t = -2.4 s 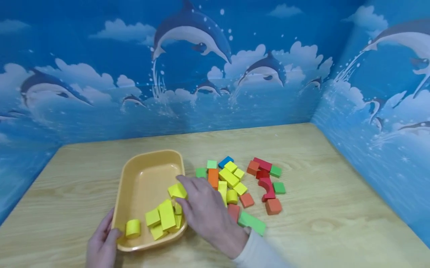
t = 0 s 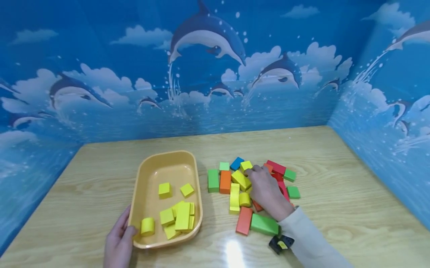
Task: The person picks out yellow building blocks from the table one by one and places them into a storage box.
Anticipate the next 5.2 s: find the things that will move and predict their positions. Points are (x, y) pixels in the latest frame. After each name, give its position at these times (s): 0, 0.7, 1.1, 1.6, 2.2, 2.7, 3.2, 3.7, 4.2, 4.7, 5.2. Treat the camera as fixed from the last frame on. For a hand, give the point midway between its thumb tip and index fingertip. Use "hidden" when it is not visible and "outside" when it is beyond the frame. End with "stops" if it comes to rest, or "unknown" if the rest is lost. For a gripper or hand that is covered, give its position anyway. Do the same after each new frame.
small yellow cube block: hidden (244, 174) (193, 182) (173, 193) (172, 199) stops
yellow cube block: (247, 166) (247, 166) (247, 166) (247, 166) (247, 166) (247, 166) (246, 167) (246, 168) (244, 167) (211, 168) (170, 190)
right hand: (250, 181) (241, 177) (194, 183) (171, 202) (171, 212) (199, 175) (237, 164) (242, 171) (240, 168) (206, 166) (166, 193)

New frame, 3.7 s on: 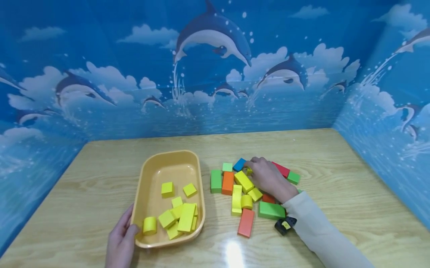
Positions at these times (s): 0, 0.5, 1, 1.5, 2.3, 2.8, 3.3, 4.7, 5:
yellow cube block: (249, 170) (248, 169) (215, 169) (173, 190) (153, 211) (153, 212) (159, 210) stops
yellow cylinder block: (247, 202) (247, 202) (247, 202) (247, 202) (247, 202) (247, 202) (247, 202) (222, 192) (188, 190)
right hand: (245, 172) (244, 170) (209, 167) (169, 193) (152, 211) (154, 213) (192, 197) (215, 192) (184, 189)

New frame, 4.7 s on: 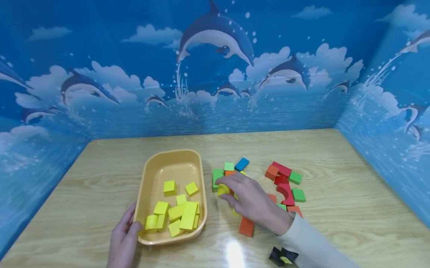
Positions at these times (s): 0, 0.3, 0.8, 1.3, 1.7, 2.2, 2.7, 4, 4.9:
yellow cylinder block: (224, 191) (191, 188) (190, 195) (195, 196) stops
yellow arch block: (236, 195) (236, 195) (236, 195) (237, 198) (237, 200) (236, 198) (237, 199) (181, 185) (185, 185)
right hand: (217, 191) (186, 188) (184, 188) (200, 183) (229, 195) (229, 199) (230, 199) (173, 184) (194, 176)

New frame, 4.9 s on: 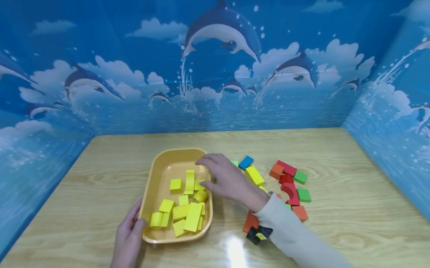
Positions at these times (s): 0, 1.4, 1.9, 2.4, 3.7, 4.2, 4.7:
yellow cube block: (176, 185) (176, 185) (176, 185) (176, 185) hidden (169, 202) (169, 204)
yellow cube block: (167, 206) (167, 206) (167, 206) (167, 206) (167, 206) (164, 215) (164, 216)
long yellow rectangular block: (255, 176) (253, 176) (238, 170) (189, 158) (175, 183) (174, 188) (174, 188)
right hand: (198, 174) (248, 177) (231, 170) (183, 159) (179, 172) stops

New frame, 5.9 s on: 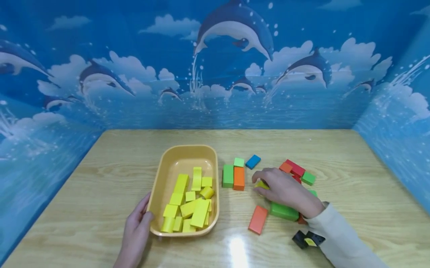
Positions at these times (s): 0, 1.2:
yellow cube block: (262, 186) (193, 180)
right hand: (252, 188) (183, 184)

